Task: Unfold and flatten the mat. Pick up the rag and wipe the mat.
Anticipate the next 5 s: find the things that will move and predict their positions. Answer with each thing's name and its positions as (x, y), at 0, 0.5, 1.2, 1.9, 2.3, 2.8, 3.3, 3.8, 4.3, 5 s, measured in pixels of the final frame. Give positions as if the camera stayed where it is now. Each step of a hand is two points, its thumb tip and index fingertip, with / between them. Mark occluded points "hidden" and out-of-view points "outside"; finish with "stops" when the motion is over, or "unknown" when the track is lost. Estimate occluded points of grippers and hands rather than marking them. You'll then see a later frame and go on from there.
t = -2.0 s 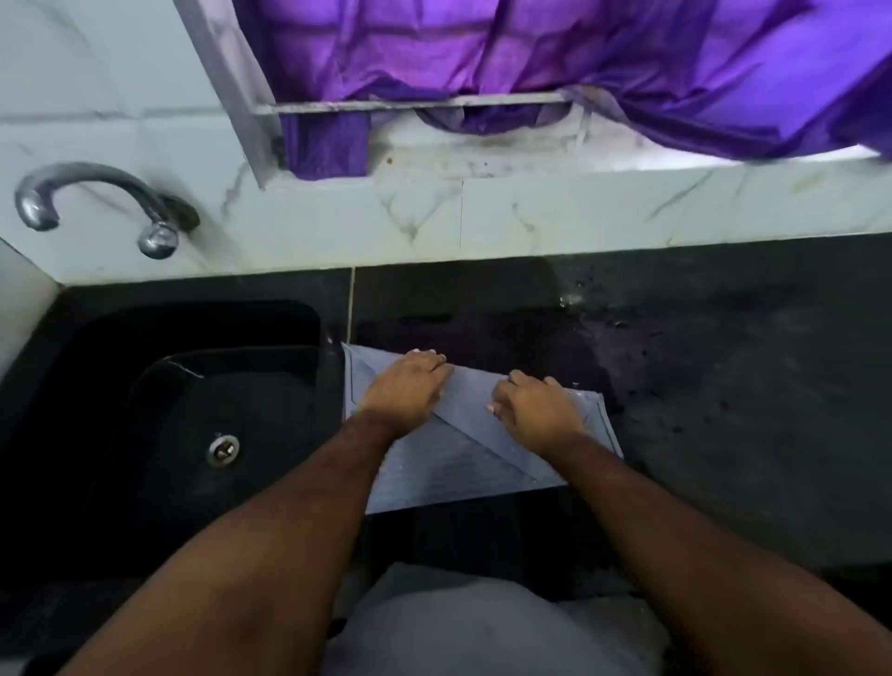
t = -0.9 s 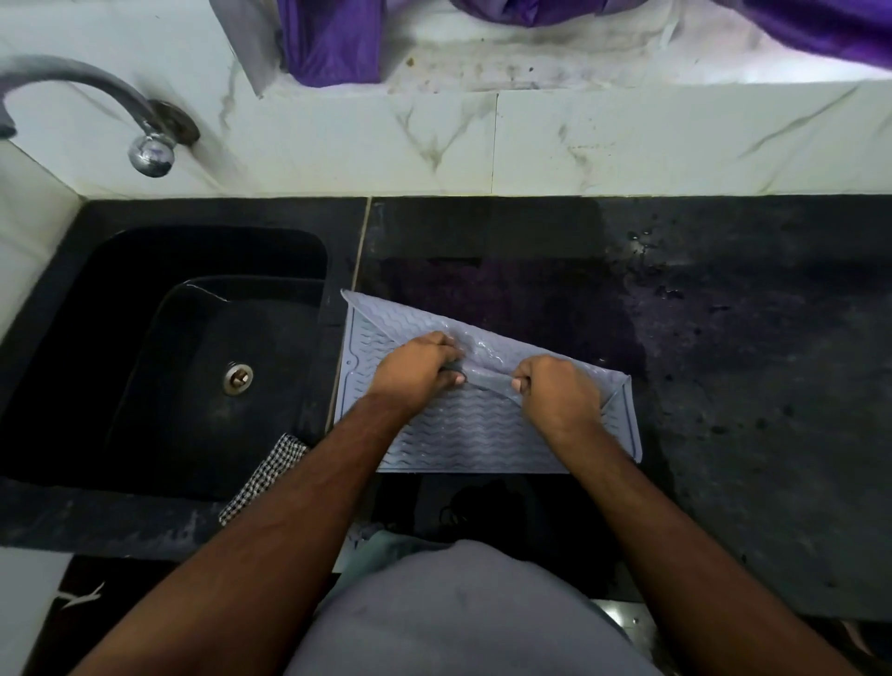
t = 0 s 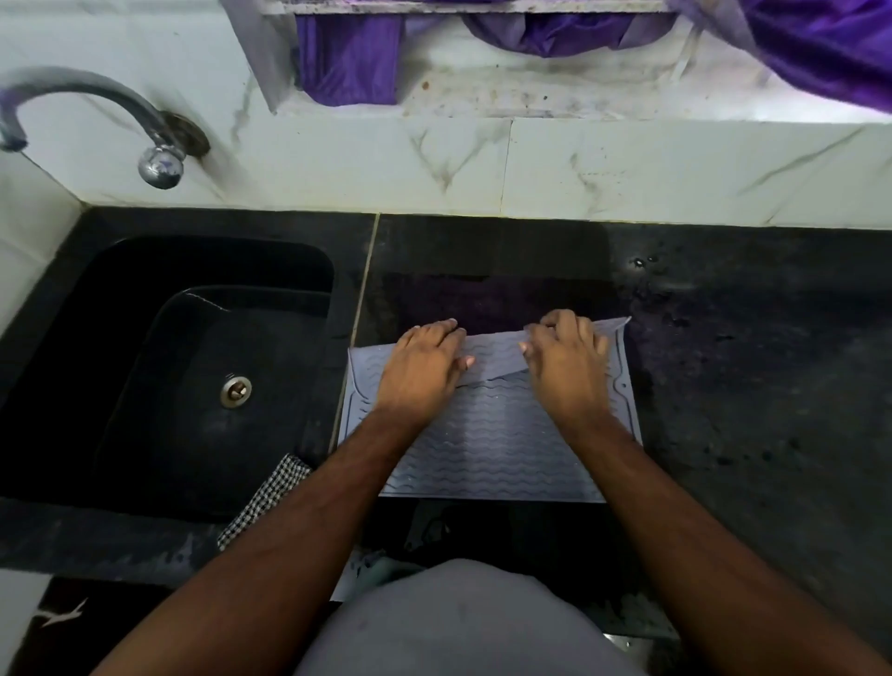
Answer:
black-and-white checkered rag: (263, 499) (263, 499) (263, 499) (242, 469) (244, 424) (296, 403) (323, 360) (341, 350) (429, 349) (402, 307)
left hand: (468, 353)/(461, 330) (434, 376)/(416, 333) (319, 425)/(304, 391) (239, 409)/(252, 417) (253, 348)/(275, 354) (288, 327)/(316, 350) (312, 301)/(340, 312) (361, 306)/(386, 322) (365, 341)/(365, 325) (378, 347)/(373, 331)
right hand: (530, 342)/(535, 335) (477, 372)/(483, 350) (346, 406)/(350, 378) (279, 407)/(292, 392) (249, 383)/(295, 376) (309, 360)/(319, 352) (374, 337)/(375, 336) (366, 310)/(358, 312) (439, 340)/(446, 325) (427, 329)/(412, 289)

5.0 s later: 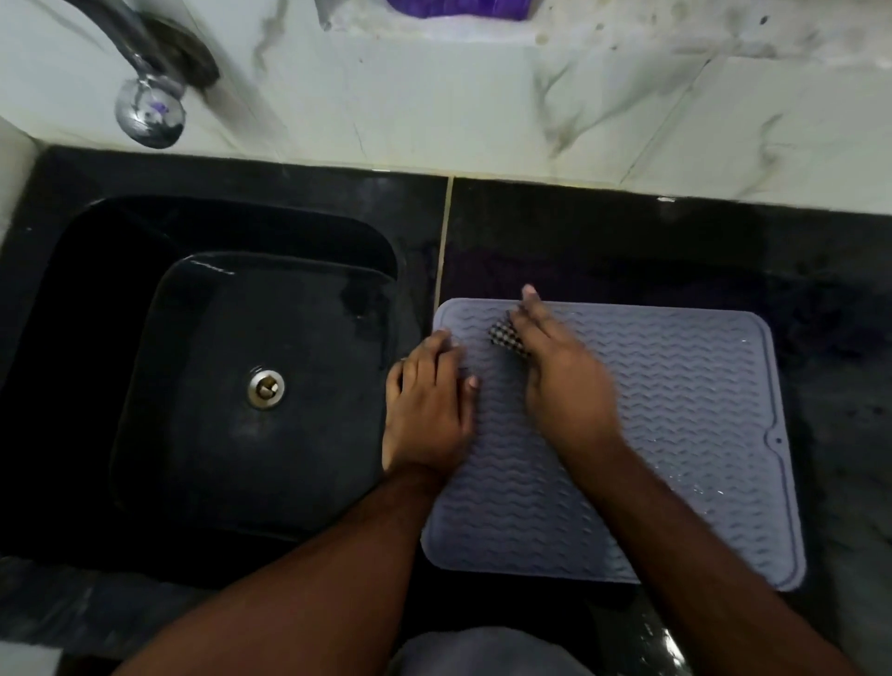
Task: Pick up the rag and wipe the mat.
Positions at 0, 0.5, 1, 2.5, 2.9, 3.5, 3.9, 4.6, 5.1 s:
black-and-white checkered rag: (510, 339) (524, 326) (485, 329) (765, 340) (635, 337) (674, 361) (546, 362) (597, 350) (756, 378)
right hand: (534, 360)/(515, 305) (540, 347)/(507, 316) (499, 343)/(473, 312) (785, 375)/(801, 322) (651, 357)/(657, 312) (651, 356)/(679, 312) (564, 373)/(535, 333) (615, 364)/(592, 311) (778, 387)/(755, 355)

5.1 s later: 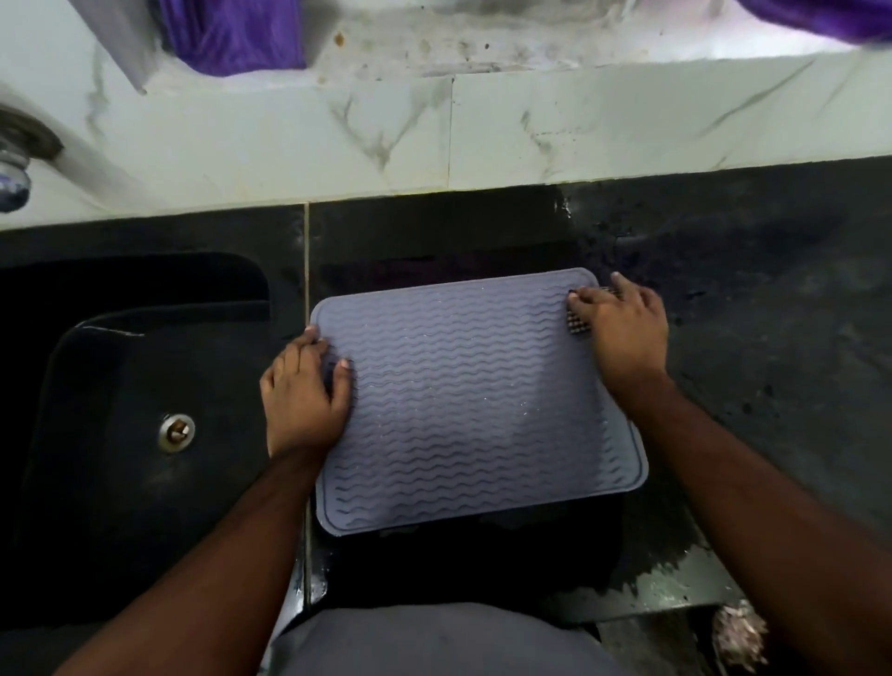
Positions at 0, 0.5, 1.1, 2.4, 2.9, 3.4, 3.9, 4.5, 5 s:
black-and-white checkered rag: (580, 315) (444, 338) (436, 332) (399, 334) (475, 337) (409, 344) (588, 318) (378, 385) (411, 351)
left hand: (342, 363)/(326, 347) (341, 362)/(324, 345) (339, 361)/(322, 346) (323, 378)/(324, 320) (349, 360)/(318, 325) (386, 366)/(350, 319) (394, 372)/(350, 346) (356, 416)/(334, 345) (357, 418)/(326, 345)
right hand: (592, 317)/(575, 297) (468, 352)/(448, 307) (432, 351)/(414, 315) (399, 345)/(393, 317) (485, 347)/(460, 314) (424, 353)/(400, 323) (599, 311)/(590, 300) (398, 395)/(365, 358) (431, 367)/(410, 320)

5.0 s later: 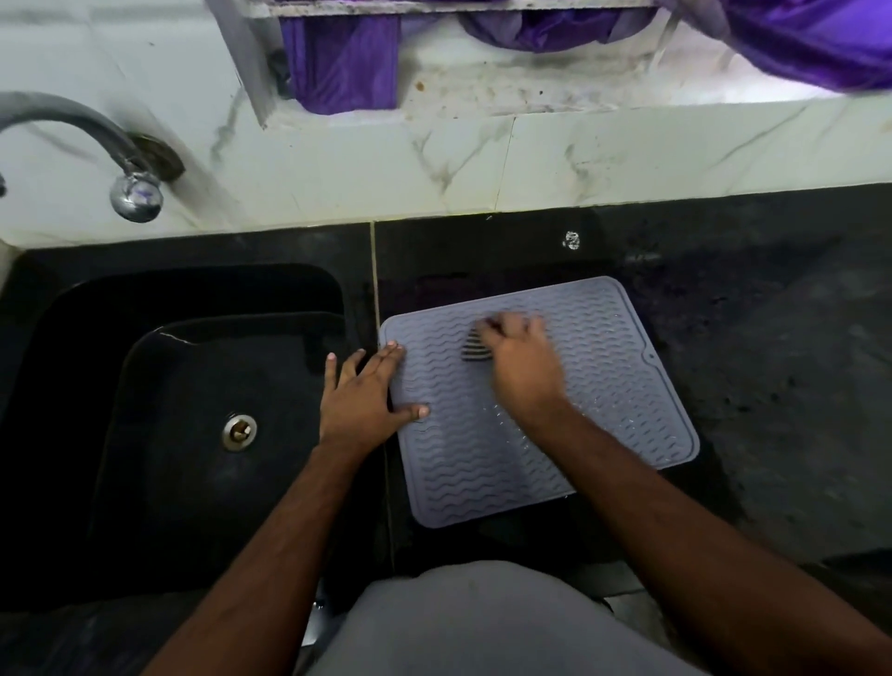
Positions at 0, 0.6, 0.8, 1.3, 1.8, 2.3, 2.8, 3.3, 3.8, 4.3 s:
black-and-white checkered rag: (479, 343) (425, 365) (406, 354) (413, 351) (461, 384) (490, 372) (444, 386) (577, 351) (611, 333) (526, 352)
left hand: (432, 403)/(400, 341) (432, 425)/(383, 334) (418, 435)/(371, 328) (419, 440)/(386, 332) (421, 437)/(402, 337) (414, 441)/(399, 338) (468, 425)/(431, 331) (457, 429)/(432, 330) stops
right hand: (498, 356)/(478, 316) (431, 372)/(408, 357) (403, 418)/(389, 356) (434, 366)/(402, 334) (465, 381)/(437, 368) (509, 391)/(476, 379) (457, 397)/(430, 376) (588, 361)/(563, 356) (625, 356)/(625, 314) (551, 374)/(533, 329)

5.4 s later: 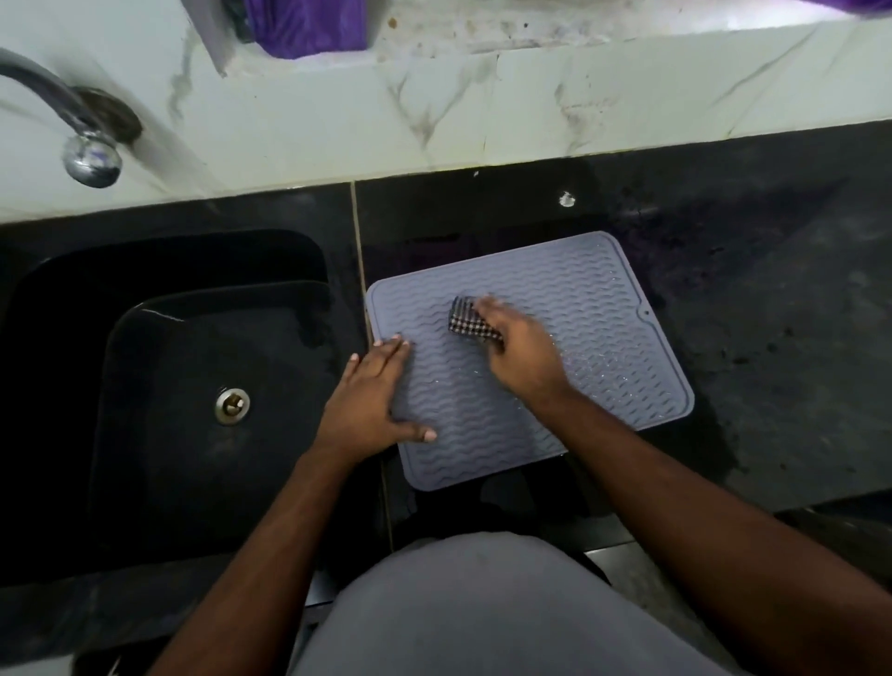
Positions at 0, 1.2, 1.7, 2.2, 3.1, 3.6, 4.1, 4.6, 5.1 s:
black-and-white checkered rag: (474, 319) (423, 379) (428, 467) (413, 475) (489, 422) (456, 392) (550, 366) (618, 333) (518, 384)
left hand: (439, 430)/(406, 337) (409, 472)/(391, 347) (393, 475)/(392, 349) (395, 388)/(392, 342) (429, 442)/(404, 354) (420, 463)/(404, 355) (404, 425)/(401, 356) (413, 429)/(404, 358) (428, 461)/(402, 358)
right hand: (494, 343)/(480, 299) (465, 387)/(416, 356) (452, 470)/(411, 485) (445, 484)/(398, 487) (528, 411)/(472, 409) (470, 421)/(440, 407) (562, 382)/(530, 368) (641, 367)/(629, 315) (524, 428)/(521, 376)

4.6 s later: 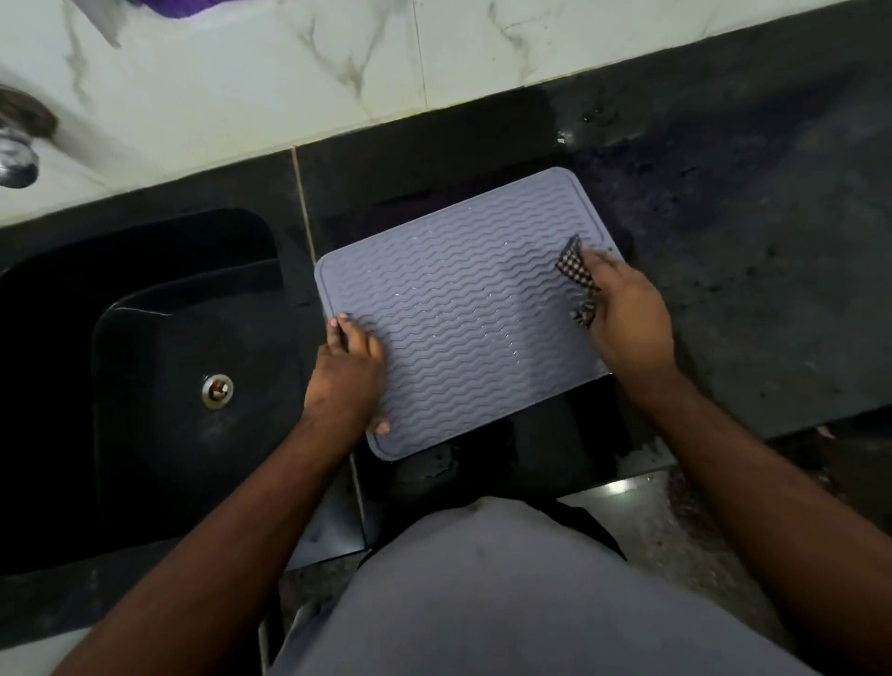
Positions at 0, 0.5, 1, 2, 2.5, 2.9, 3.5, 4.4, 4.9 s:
black-and-white checkered rag: (577, 275) (474, 340) (438, 346) (491, 287) (525, 300) (535, 271) (476, 313) (526, 309) (602, 298)
left hand: (377, 396)/(360, 326) (394, 426)/(357, 326) (377, 334)/(381, 334) (515, 227)/(483, 247) (573, 357)/(552, 346) (490, 266)/(478, 312) (457, 273)/(413, 249) (454, 285)/(447, 275) (474, 413)/(449, 307)
right hand: (603, 307)/(586, 254) (484, 383)/(476, 330) (445, 333)/(437, 314) (528, 240)/(461, 290) (541, 242)/(494, 294) (529, 239)/(513, 235) (519, 286)/(525, 298) (535, 276)/(523, 279) (559, 341)/(569, 293)

